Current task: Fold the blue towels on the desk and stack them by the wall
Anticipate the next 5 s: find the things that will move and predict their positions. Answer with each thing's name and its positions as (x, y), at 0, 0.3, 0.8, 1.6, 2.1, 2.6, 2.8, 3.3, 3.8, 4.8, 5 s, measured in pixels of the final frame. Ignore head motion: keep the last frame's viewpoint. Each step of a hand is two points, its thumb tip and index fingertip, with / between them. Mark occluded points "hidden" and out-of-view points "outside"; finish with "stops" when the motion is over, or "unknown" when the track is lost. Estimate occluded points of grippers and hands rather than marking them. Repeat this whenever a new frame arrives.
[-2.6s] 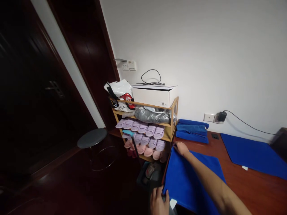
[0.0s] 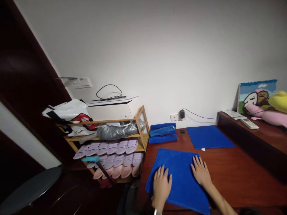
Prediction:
left hand: (170, 175)/(169, 168) (174, 171)/(171, 161) (175, 175)/(171, 164) (165, 157)/(161, 151) (163, 156)/(160, 150) (186, 158)/(183, 151) (168, 156)/(164, 150) (165, 157)/(161, 151) (195, 157)/(192, 150) (164, 157)/(161, 151) unknown
right hand: (192, 164)/(193, 156) (193, 161)/(194, 154) (192, 155)/(192, 149) (192, 156)/(193, 150) (191, 155)/(192, 149) (191, 155)/(193, 149) (191, 155)/(193, 149) (192, 156)/(193, 149) (193, 157)/(192, 150) (191, 156)/(192, 150) (190, 155)/(192, 148)

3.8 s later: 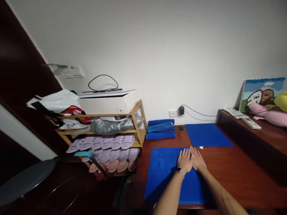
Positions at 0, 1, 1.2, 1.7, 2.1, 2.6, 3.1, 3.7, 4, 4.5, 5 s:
left hand: (192, 155)/(190, 148) (160, 154)/(157, 148) unknown
right hand: (190, 156)/(189, 148) (188, 154)/(189, 148) (188, 153)/(189, 146) (188, 152)/(189, 146) (188, 152)/(189, 146) (191, 161)/(192, 153) (192, 164)/(192, 156) (192, 165)/(192, 157) (192, 171)/(194, 162) (194, 171)/(194, 162) (195, 175)/(196, 166)

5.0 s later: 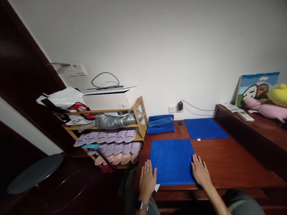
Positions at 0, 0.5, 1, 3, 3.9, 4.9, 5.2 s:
blue towel: (174, 161) (171, 160) (173, 161) (209, 175) (204, 122) (206, 129) (206, 129)
left hand: (155, 168)/(151, 160) (184, 168)/(183, 157) (154, 172)/(153, 161) (164, 153)/(165, 151) (192, 127)/(193, 128) (157, 147)/(160, 144) (157, 148)/(160, 145)
right hand: (192, 163)/(193, 155) (192, 169)/(193, 160) (193, 170)/(194, 160) unknown

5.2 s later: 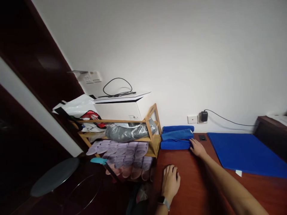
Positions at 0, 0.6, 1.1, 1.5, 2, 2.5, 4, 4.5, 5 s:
blue towel: (177, 145) (192, 182) (200, 203) (202, 211) outside outside outside outside (240, 208)
left hand: (176, 174)/(179, 169) (188, 189)/(190, 193) outside outside outside outside (101, 169)/(101, 163) (143, 162)/(142, 159) (185, 179)/(187, 172)
right hand: (192, 147)/(190, 140) (199, 208)/(197, 207) outside outside outside outside unknown

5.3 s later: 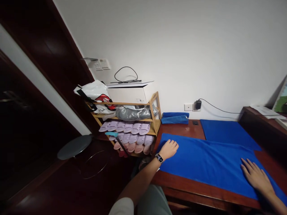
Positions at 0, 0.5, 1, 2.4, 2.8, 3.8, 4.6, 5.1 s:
blue towel: (211, 163) (207, 164) (203, 166) (214, 169) (211, 169) (196, 161) (201, 154) (196, 156)
left hand: (176, 149)/(177, 146) (163, 167)/(165, 159) (166, 148)/(167, 142) (163, 169)/(166, 161) (162, 175)/(165, 164) (166, 143)/(166, 137) (257, 191)/(261, 184) unknown
right hand: (241, 167)/(241, 159) (256, 186)/(249, 176) (246, 157)/(244, 151) (199, 169)/(198, 158) (216, 173)/(214, 162) (233, 153)/(233, 147) (251, 151)/(245, 148) (248, 146)/(247, 146)

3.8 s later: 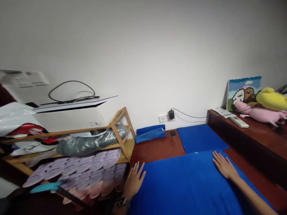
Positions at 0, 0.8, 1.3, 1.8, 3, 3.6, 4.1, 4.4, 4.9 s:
blue towel: (182, 185) (184, 174) (181, 176) (181, 193) (155, 203) (157, 197) outside outside (174, 209)
left hand: (144, 172)/(143, 163) (243, 204)/(243, 192) unknown
right hand: (213, 161)/(211, 153) (226, 154)/(221, 151) (222, 149)/(221, 149) (214, 142)/(212, 142) (136, 170)/(132, 170) (185, 148)/(183, 143) (228, 164)/(216, 153) (268, 178)/(248, 163) (201, 150)/(200, 147)

